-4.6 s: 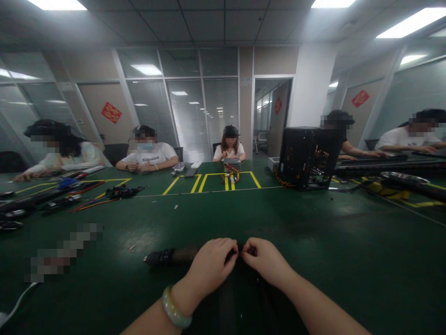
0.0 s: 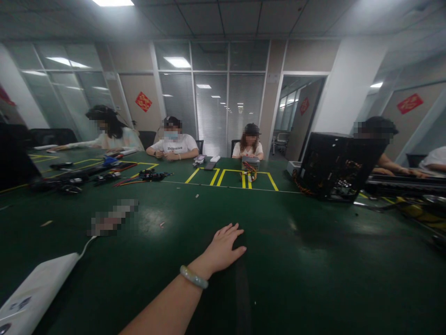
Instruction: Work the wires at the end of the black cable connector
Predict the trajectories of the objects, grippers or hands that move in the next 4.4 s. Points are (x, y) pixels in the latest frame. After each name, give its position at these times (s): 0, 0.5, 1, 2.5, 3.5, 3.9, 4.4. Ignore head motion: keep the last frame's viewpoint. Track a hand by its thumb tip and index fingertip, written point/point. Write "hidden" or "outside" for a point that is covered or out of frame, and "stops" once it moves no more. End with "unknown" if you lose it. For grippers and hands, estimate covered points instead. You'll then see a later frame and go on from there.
left hand: (246, 248)/(245, 231) (247, 248)/(245, 230) (246, 245)/(242, 226) (252, 250)/(248, 237) (246, 251)/(245, 236) (247, 254)/(248, 250) (246, 254)/(249, 251)

